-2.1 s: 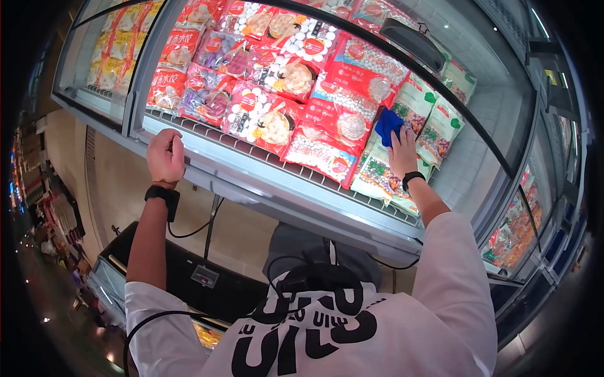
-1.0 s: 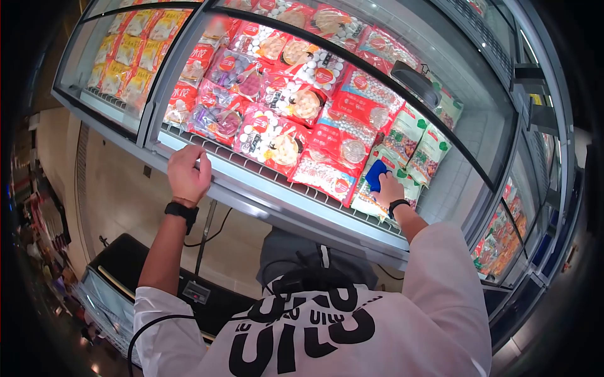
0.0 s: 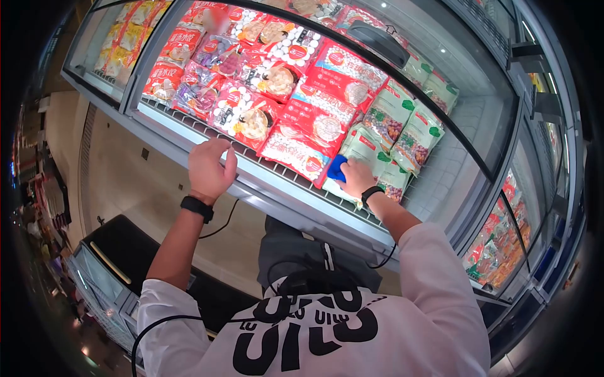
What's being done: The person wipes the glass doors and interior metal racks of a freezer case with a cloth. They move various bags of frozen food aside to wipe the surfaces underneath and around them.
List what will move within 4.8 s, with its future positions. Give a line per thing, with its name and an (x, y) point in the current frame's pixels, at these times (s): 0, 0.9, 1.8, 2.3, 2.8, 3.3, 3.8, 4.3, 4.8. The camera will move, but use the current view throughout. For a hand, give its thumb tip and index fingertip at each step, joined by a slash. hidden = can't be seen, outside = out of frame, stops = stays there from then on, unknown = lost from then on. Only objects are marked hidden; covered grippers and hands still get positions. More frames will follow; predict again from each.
blue cleaning cloth: (338, 169) (376, 165) (373, 162) (345, 209) (377, 170) (396, 123) (370, 148) (363, 151) (359, 150)
left hand: (231, 151)/(229, 148) (276, 178)/(275, 175) (271, 178)/(272, 173) (272, 177)/(273, 175) stops
right hand: (339, 181)/(346, 171) (371, 169)/(380, 165) (372, 152)/(380, 149) (343, 211)/(342, 203) (401, 151)/(398, 158) (425, 125)/(405, 111) (410, 161)/(405, 161) (375, 133)/(376, 123) (369, 139)/(373, 128)

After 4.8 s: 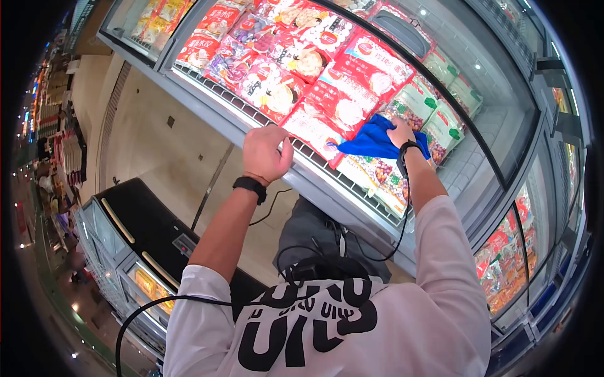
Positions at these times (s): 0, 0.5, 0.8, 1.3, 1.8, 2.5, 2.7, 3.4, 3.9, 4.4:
blue cleaning cloth: (377, 139) (382, 134) (402, 86) (385, 128) (377, 113) (374, 108) (377, 112) (408, 118) (413, 123) (397, 148)
right hand: (388, 129)/(394, 120) (409, 110)/(405, 111) (436, 92)/(432, 85) (413, 184)/(412, 181) (379, 130)/(393, 122) (379, 117)/(383, 117) (350, 127)/(349, 128) (427, 95)/(421, 94) (400, 155)/(400, 153) (400, 156)/(410, 152)

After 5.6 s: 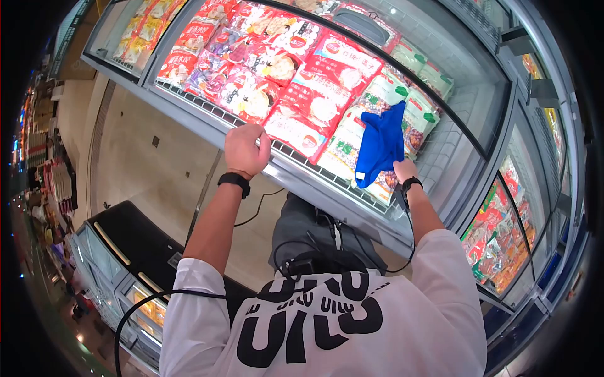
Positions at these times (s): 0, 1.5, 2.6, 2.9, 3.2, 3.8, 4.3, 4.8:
blue cleaning cloth: (380, 141) (381, 157) (387, 166) (383, 191) (372, 172) (390, 112) (387, 108) (374, 103)
right hand: (395, 165)/(396, 171) (373, 180)/(375, 160) (370, 180)/(386, 168) (379, 187)/(383, 184) (380, 148)/(381, 157) (396, 111)/(414, 106) (385, 109)/(390, 92) (382, 106)/(380, 90)

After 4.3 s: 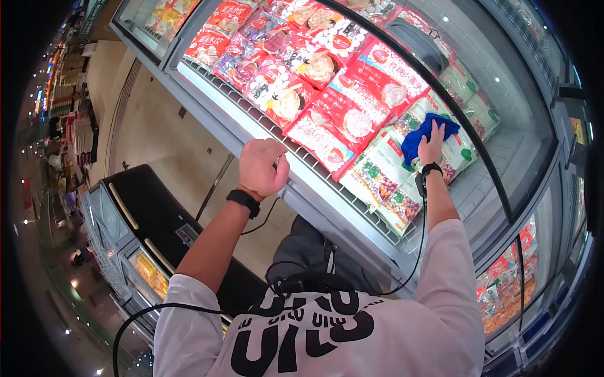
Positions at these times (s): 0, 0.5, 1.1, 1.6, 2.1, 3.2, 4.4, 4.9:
blue cleaning cloth: (426, 135) (413, 126) (390, 144) (327, 190) (302, 165) (372, 232) (349, 207) (342, 202)
right hand: (423, 135)/(433, 119) (421, 133)/(423, 114) (389, 155)/(387, 151) (318, 193)/(318, 190) (297, 172)/(293, 164) (372, 237)/(370, 237) (330, 202)/(339, 201) (346, 212)/(343, 208)

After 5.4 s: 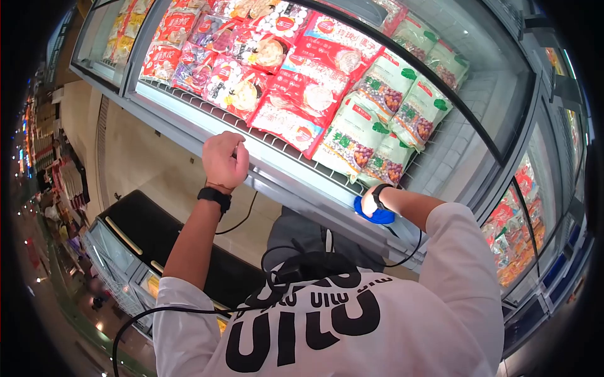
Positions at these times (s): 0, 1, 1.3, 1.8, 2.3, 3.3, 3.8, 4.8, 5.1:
blue cleaning cloth: (375, 212) (297, 174) (290, 167) (259, 146) (205, 118) (213, 121) (313, 172) (281, 149) (399, 136)
left hand: (239, 144)/(243, 142) (239, 145)/(242, 140) (238, 148)/(241, 140) (160, 106)/(160, 100) (153, 108)/(152, 104) (152, 108)/(153, 104) (153, 106)/(153, 107) (196, 125)/(193, 127) (196, 126)/(194, 127)
right hand: (368, 213)/(372, 213) (287, 166)/(293, 168) (278, 161)/(286, 163) (240, 138)/(247, 142) (194, 120)/(198, 115) (219, 127)/(219, 126) (317, 180)/(316, 181) (288, 153)/(283, 148) (402, 134)/(400, 127)

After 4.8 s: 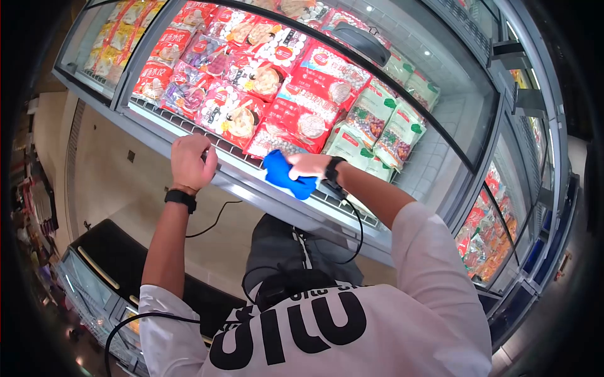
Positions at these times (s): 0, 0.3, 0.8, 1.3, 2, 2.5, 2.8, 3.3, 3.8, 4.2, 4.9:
blue cleaning cloth: (286, 175) (388, 159) (434, 172) (425, 162) (421, 157) (412, 175) (409, 188) (402, 215) (413, 203) (406, 200) (377, 149)
right hand: (294, 178)/(287, 174) (391, 157)/(388, 151) (452, 172)/(462, 171) (430, 171)/(433, 165) (422, 172)/(425, 166) (420, 186)/(420, 182) (412, 202)/(413, 198) (405, 229)/(406, 229) (428, 197)/(430, 195) (417, 208)/(414, 191) (386, 170)/(387, 164)

